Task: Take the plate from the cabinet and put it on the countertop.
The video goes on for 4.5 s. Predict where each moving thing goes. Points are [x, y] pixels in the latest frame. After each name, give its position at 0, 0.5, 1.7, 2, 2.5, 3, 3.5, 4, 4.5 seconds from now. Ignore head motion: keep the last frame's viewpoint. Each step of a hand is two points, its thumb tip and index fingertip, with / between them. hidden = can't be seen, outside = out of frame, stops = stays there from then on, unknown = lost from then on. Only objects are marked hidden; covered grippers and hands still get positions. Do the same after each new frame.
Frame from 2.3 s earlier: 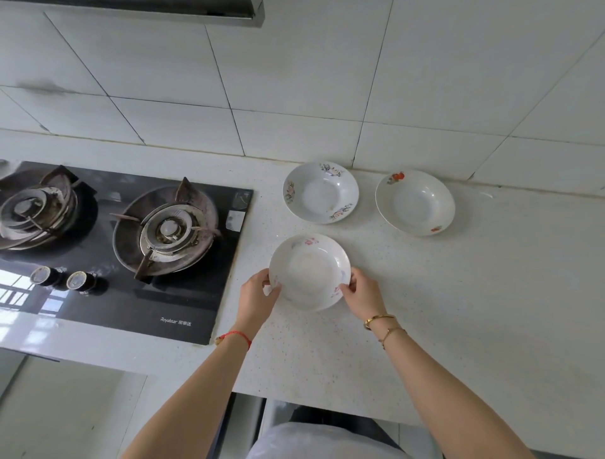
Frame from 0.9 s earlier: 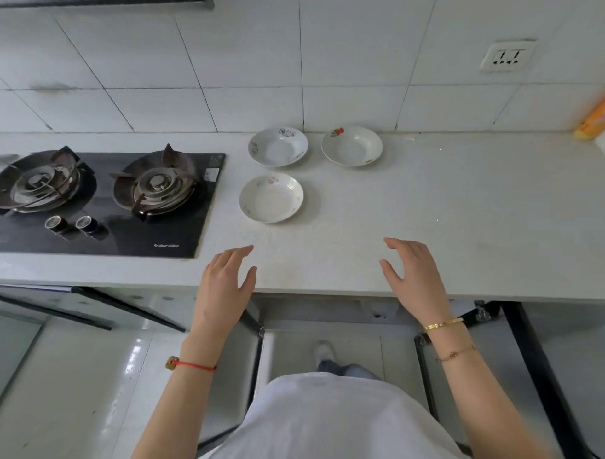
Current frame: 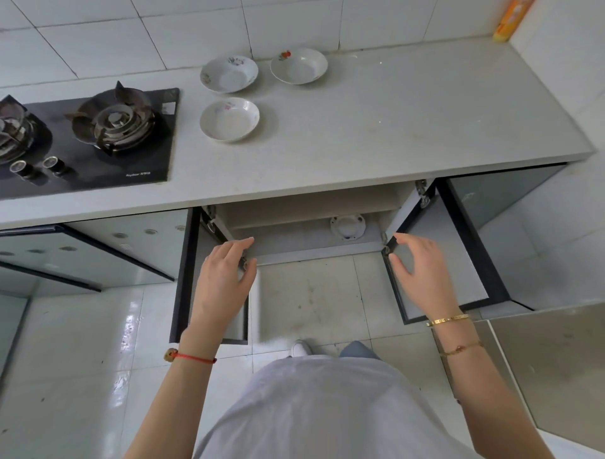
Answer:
scalloped plate with blue flowers: [348, 225] [348, 225] [348, 225] [348, 225] [348, 225] [348, 233] [346, 240] [345, 240] [363, 229]
left hand: [252, 261]/[250, 240] [329, 255]/[325, 237] [332, 237]/[330, 231] [330, 234]/[327, 228] [332, 233]/[326, 228] [333, 241]/[329, 235] [329, 247]/[327, 242] [327, 249]/[326, 243] [336, 251]/[332, 242]
right hand: [393, 255]/[397, 236] [452, 249]/[453, 232] [370, 235]/[371, 229] [361, 232]/[363, 226] [358, 230]/[364, 226] [358, 239]/[360, 232] [357, 244]/[356, 235] [355, 248]/[357, 237] [374, 247]/[374, 232]

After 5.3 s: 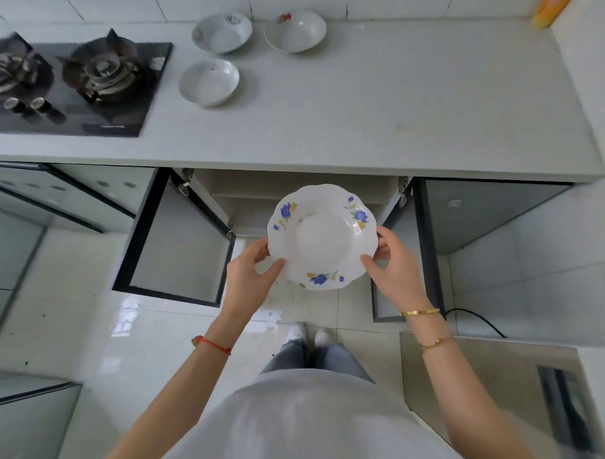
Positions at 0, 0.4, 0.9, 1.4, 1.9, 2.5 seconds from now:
scalloped plate with blue flowers: [322, 237] [315, 236] [298, 193] [264, 89] [267, 62] [277, 67]
left hand: [283, 260]/[275, 239] [272, 258]/[266, 236] [260, 218]/[256, 198] [237, 113]/[235, 100] [249, 86]/[246, 80] [259, 91]/[257, 86]
right hand: [360, 257]/[368, 229] [357, 253]/[368, 222] [340, 212]/[345, 182] [301, 112]/[305, 93] [301, 85]/[302, 69] [306, 87]/[308, 74]

